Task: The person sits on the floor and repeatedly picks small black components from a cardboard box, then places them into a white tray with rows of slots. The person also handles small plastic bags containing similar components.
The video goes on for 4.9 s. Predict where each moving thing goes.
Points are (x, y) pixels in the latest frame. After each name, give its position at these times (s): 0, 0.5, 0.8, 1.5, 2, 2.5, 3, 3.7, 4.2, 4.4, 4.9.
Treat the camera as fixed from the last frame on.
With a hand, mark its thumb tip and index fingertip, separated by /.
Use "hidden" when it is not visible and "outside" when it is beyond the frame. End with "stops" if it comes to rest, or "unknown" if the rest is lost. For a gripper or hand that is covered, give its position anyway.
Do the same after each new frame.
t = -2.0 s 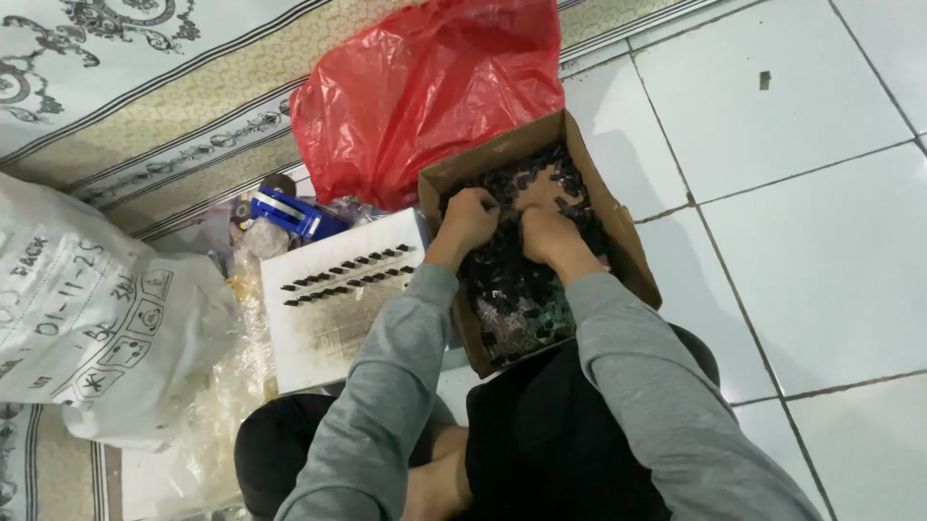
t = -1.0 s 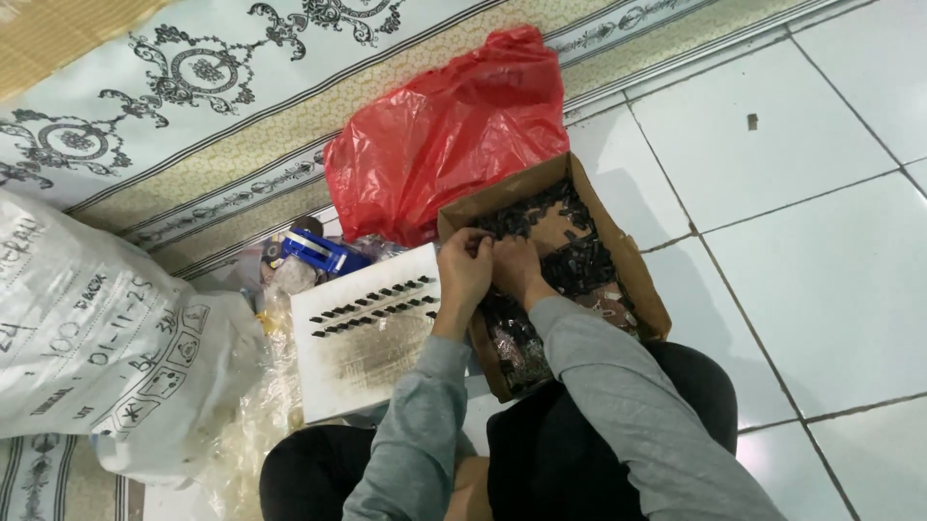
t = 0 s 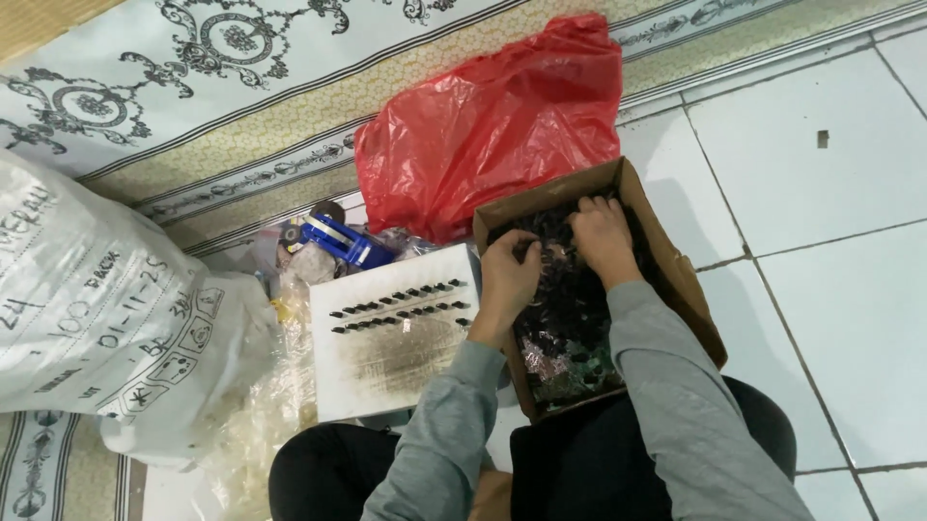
small black plastic component: hidden (574, 221) (553, 348) (414, 520) (426, 507) (427, 349) (445, 312) stops
left hand: (534, 242)/(536, 237) (504, 269)/(509, 261) (461, 385)/(471, 376) outside outside/(404, 519) (405, 412)/(396, 369) (413, 383)/(407, 340) (410, 379)/(408, 348) (573, 248)/(575, 249) (565, 246)/(567, 246) (589, 234)/(582, 231)
right hand: (575, 240)/(576, 228) (573, 217)/(569, 223) (544, 361)/(538, 368) outside outside (415, 366)/(414, 362) (439, 323)/(436, 319) (537, 284)/(537, 265) (611, 259)/(605, 264) (615, 248)/(610, 255) (614, 239)/(609, 247)

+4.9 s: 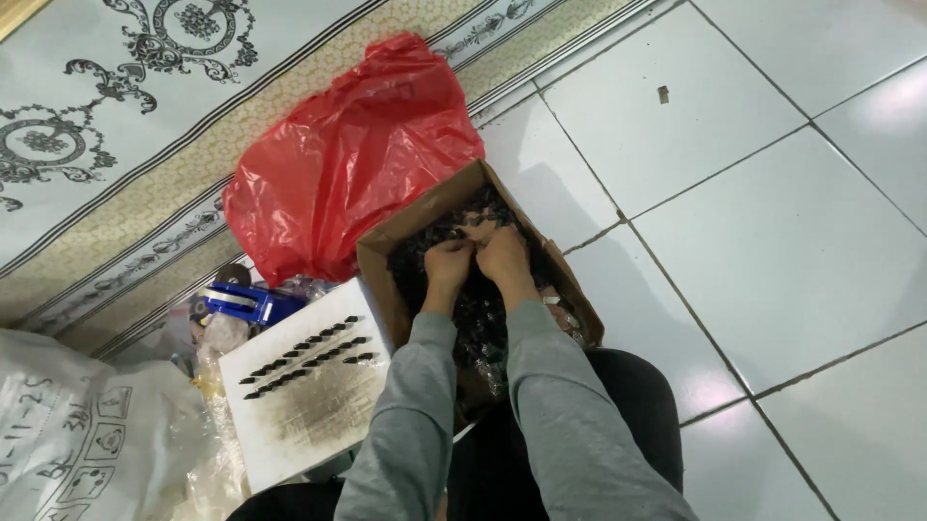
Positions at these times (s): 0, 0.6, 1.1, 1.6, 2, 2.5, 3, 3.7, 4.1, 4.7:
small black plastic component: hidden hidden hidden (434, 337) (360, 477) (358, 472) (350, 447) (339, 356) stops
left hand: (471, 244)/(467, 242) (481, 239)/(476, 244) (460, 265)/(459, 259) (322, 460)/(329, 442) outside/(296, 520) outside/(310, 508) (302, 498)/(304, 482) (303, 480)/(298, 443) (292, 485)/(293, 448) (305, 475)/(307, 444)
right hand: (485, 247)/(485, 255) (493, 234)/(495, 245) (498, 253)/(499, 262) (404, 373)/(406, 372) outside outside/(315, 519) (306, 496)/(308, 489) (316, 389)/(318, 384) stops

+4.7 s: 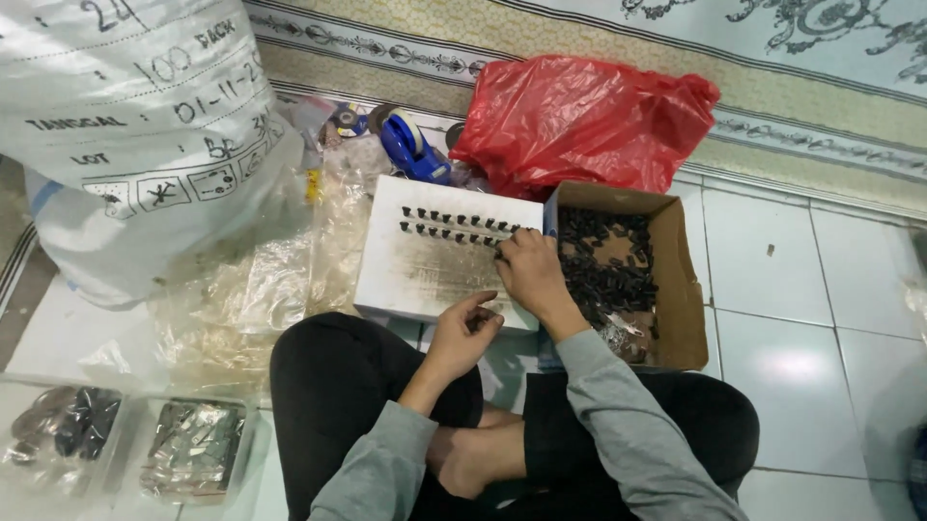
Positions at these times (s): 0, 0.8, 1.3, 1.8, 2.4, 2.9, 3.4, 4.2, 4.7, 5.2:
left hand: (500, 316)/(496, 295) (498, 320)/(494, 297) (499, 320)/(494, 298) (502, 319)/(497, 298) (587, 291)/(588, 278) (593, 242)/(597, 242) (592, 246)/(596, 243) (602, 250)/(606, 252) (601, 254)/(603, 261) (567, 298)/(564, 298)
right hand: (498, 264)/(503, 256) (498, 262)/(500, 256) (495, 265)/(497, 255) (506, 262)/(510, 251) (620, 269)/(624, 273) (622, 260)/(617, 263) (617, 254)/(607, 258) (613, 262)/(607, 260) (615, 252)/(612, 252) (622, 268)/(621, 266)

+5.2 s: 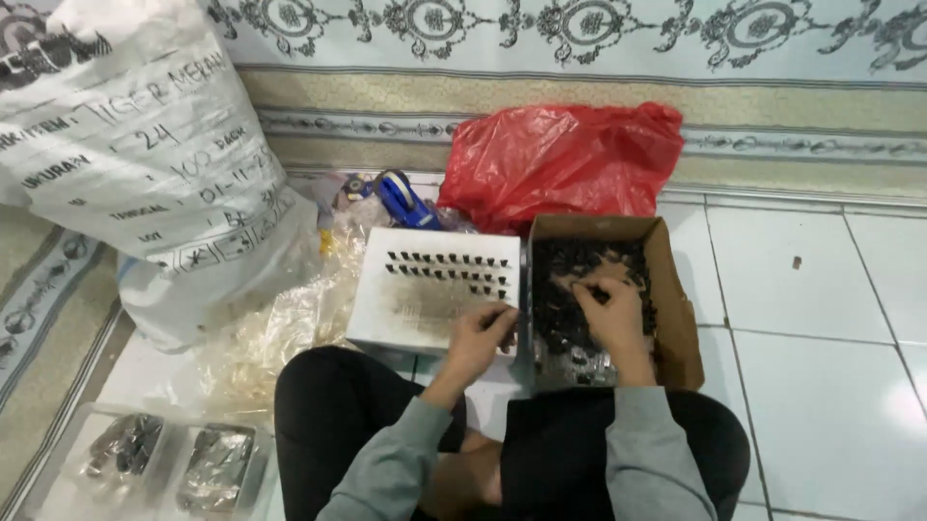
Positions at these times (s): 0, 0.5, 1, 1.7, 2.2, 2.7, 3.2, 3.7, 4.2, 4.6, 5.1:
small black plastic component: (575, 284) (458, 397) (437, 418) (459, 331) (467, 283) (467, 286) stops
left hand: (512, 312)/(516, 314) (420, 415)/(421, 396) (412, 433)/(415, 419) (424, 351)/(429, 330) (422, 326)/(420, 293) (430, 329)/(428, 294) (440, 333)/(435, 295) (480, 329)/(490, 316) (577, 288)/(580, 287) (578, 281)/(581, 287) (593, 281)/(597, 277)
right hand: (578, 283)/(582, 282) (441, 408)/(441, 410) (417, 432)/(419, 434) (441, 338)/(447, 335) (456, 292)/(456, 287) (457, 294)/(456, 290) (458, 296)/(458, 286) (585, 296)/(586, 291) (602, 289)/(600, 296) (610, 293)/(601, 300) (608, 290)/(601, 293)

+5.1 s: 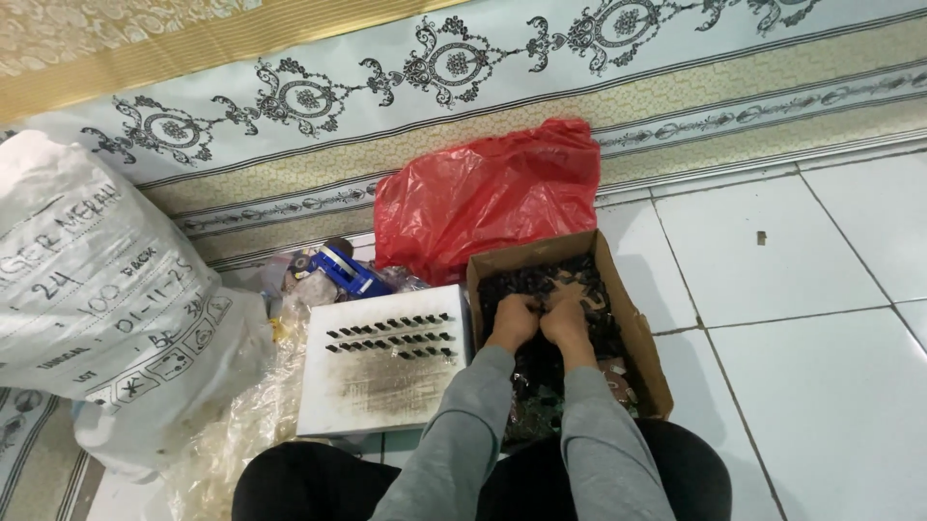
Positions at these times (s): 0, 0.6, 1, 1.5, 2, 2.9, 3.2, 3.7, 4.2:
small black plastic component: hidden hidden hidden hidden hidden (424, 419) (404, 432) (401, 436) (404, 426)
left hand: (535, 313)/(540, 306) (516, 313)/(517, 319) (526, 315)/(524, 316) (523, 317)/(522, 322) (524, 319)/(525, 326) (356, 456)/(363, 434) (364, 455)/(370, 438) (372, 448)/(378, 435) (377, 442)/(381, 431)
right hand: (550, 319)/(547, 322) (545, 328)/(539, 333) (572, 282)/(568, 277) (582, 291)/(576, 297) (575, 303)/(570, 312) (403, 438)/(398, 430) (377, 451)/(375, 444) (375, 453)/(366, 450) (381, 445)/(381, 436)

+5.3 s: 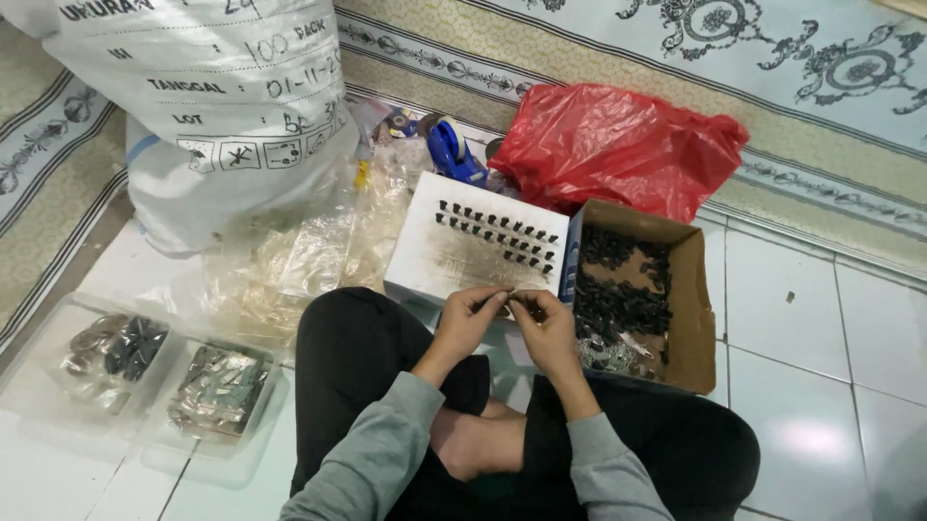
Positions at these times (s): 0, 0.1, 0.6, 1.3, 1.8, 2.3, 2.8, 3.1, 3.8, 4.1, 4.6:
small black plastic component: (510, 295) (507, 281) (500, 248) (502, 251) (497, 252) stops
left hand: (505, 293)/(513, 287) (495, 279)/(497, 265) (485, 268)/(488, 242) (487, 273)/(487, 246) (493, 272)/(487, 243) (581, 297)/(589, 290) (612, 262)/(612, 266) (606, 263)/(604, 264) (619, 271)/(620, 278) (612, 273)/(608, 280) (656, 278)/(665, 275)
right hand: (511, 301)/(512, 297) (512, 287)/(515, 280) (504, 255)/(504, 248) (500, 255)/(500, 248) (503, 256)/(506, 243) (637, 297)/(640, 289) (634, 276)/(631, 282) (648, 279)/(637, 269) (659, 285)/(649, 275) (651, 277)/(639, 276) (646, 280)/(638, 281)

